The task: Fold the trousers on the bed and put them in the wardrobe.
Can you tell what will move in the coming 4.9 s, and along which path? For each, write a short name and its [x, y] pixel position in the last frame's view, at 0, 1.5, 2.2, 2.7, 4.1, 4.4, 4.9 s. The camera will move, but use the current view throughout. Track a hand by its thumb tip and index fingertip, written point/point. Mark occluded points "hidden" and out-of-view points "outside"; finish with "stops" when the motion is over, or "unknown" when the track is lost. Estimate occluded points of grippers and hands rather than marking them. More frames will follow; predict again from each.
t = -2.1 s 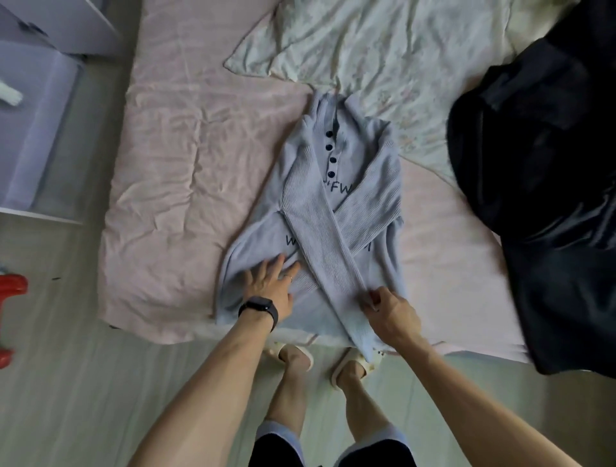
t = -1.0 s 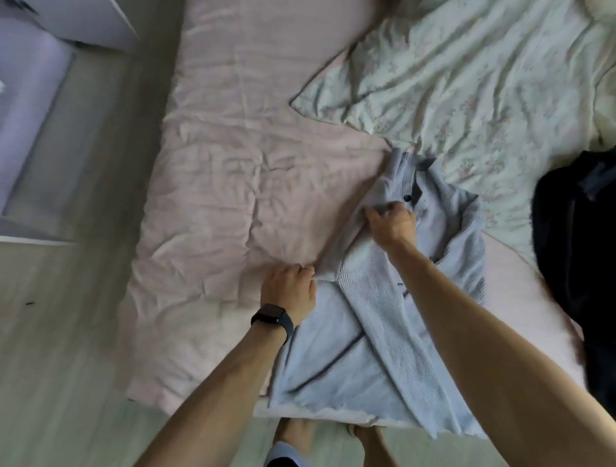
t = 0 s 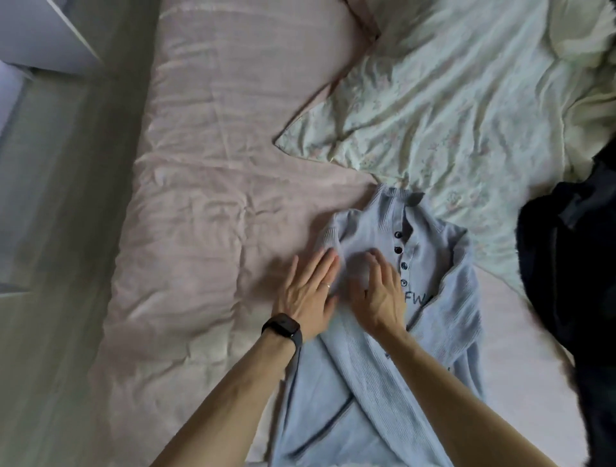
grey knit sweater with buttons: [385, 332] [392, 328] [353, 343] [354, 345] [351, 307] [361, 317] [349, 320]
left hand: [329, 298]/[330, 261] [476, 418]/[441, 371] [293, 432]/[289, 415] [305, 396]/[289, 385] [322, 230]/[309, 236] [354, 267]/[361, 232] [343, 337]/[347, 303]
right hand: [355, 275]/[365, 256] [467, 310]/[473, 291] [337, 279]/[353, 243] [333, 341]/[334, 311] [389, 198]/[395, 210] [381, 246]/[393, 223] [356, 334]/[363, 303]

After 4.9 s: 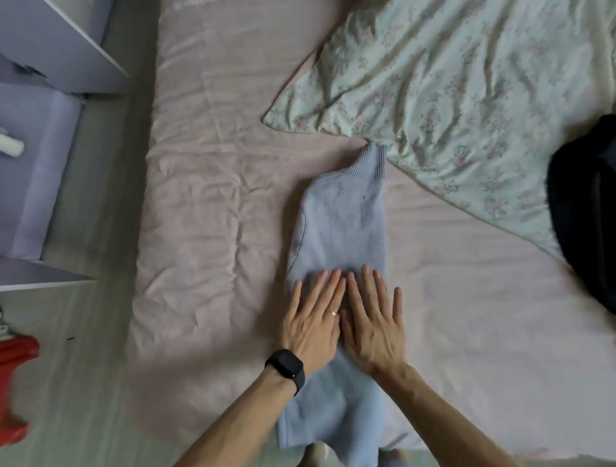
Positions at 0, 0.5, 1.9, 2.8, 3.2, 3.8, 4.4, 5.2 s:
grey knit sweater with buttons: [339, 294] [336, 316] outside [335, 367] [339, 325] [339, 316] [339, 306] [337, 312]
left hand: [334, 311]/[336, 277] [294, 422]/[292, 375] outside [273, 289]/[271, 288] [284, 240]/[279, 252] [345, 361]/[333, 315] [320, 310]/[315, 276] [327, 301]/[305, 265]
right hand: [346, 308]/[354, 276] [350, 424]/[359, 385] outside [407, 310]/[410, 329] [400, 255]/[399, 275] [363, 330]/[370, 296] [348, 313]/[364, 282] [359, 295]/[389, 271]

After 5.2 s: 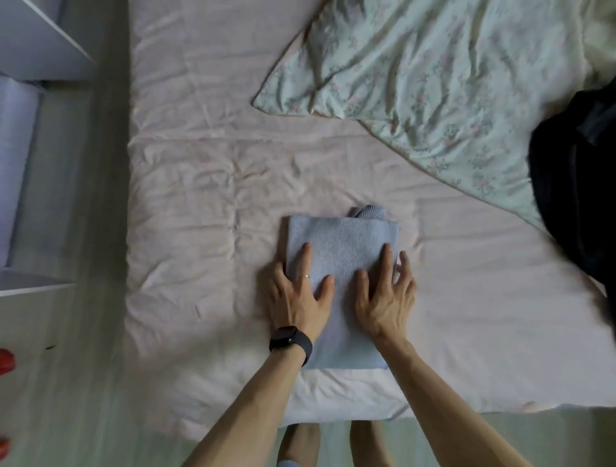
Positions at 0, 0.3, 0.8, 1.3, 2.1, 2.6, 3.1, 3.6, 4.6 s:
grey knit sweater with buttons: [342, 289] [338, 288] [337, 291] [289, 319] hidden hidden hidden hidden hidden
left hand: [332, 280]/[307, 246] [334, 276]/[304, 240] [334, 282]/[320, 249] [288, 291]/[266, 248] unknown
right hand: [363, 271]/[389, 247] [345, 283]/[382, 254] [347, 284]/[368, 257] [305, 299]/[323, 249] unknown

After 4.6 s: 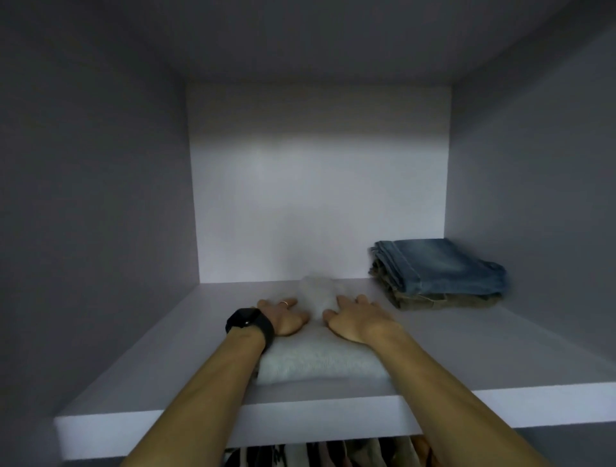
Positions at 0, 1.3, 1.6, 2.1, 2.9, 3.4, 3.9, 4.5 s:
grey knit sweater with buttons: [318, 332] [314, 310] [312, 301] [322, 283] [338, 288] [338, 288] hidden hidden
left hand: [310, 313]/[294, 298] [304, 328]/[300, 306] [298, 318]/[302, 294] [316, 300]/[315, 282] [317, 344]/[312, 338] outside unknown
right hand: [328, 310]/[340, 297] [357, 324]/[345, 305] [357, 334]/[338, 295] [354, 299]/[348, 280] [360, 352]/[351, 350] outside unknown

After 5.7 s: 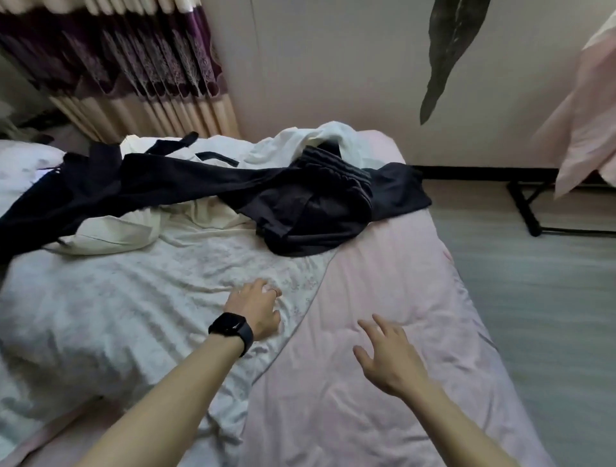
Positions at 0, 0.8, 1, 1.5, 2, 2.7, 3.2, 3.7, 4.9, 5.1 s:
black trousers: [101, 191] [193, 187] [172, 199] [80, 195] outside outside outside outside outside outside
left hand: [277, 310]/[279, 291] [294, 246]/[294, 241] [293, 272]/[290, 257] [216, 311]/[236, 306] unknown
right hand: [356, 343]/[361, 317] [335, 314]/[341, 292] [331, 314]/[339, 293] [249, 379]/[273, 275] unknown

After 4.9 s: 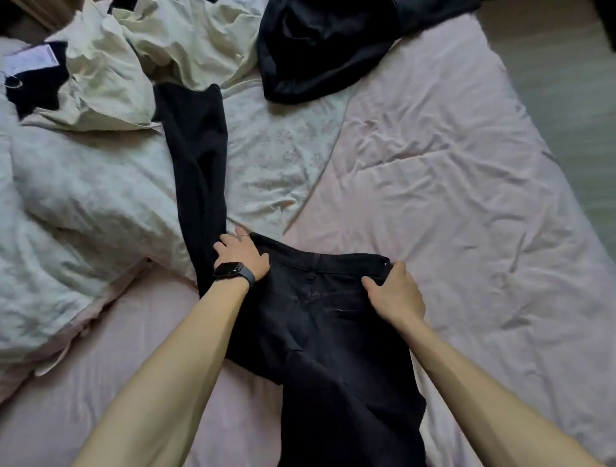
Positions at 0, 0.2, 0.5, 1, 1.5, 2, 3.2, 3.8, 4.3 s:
left hand: [265, 252]/[238, 231] [263, 254]/[241, 251] [260, 245]/[241, 243] unknown
right hand: [366, 276]/[391, 270] [365, 276]/[378, 272] [384, 267]/[389, 268] unknown

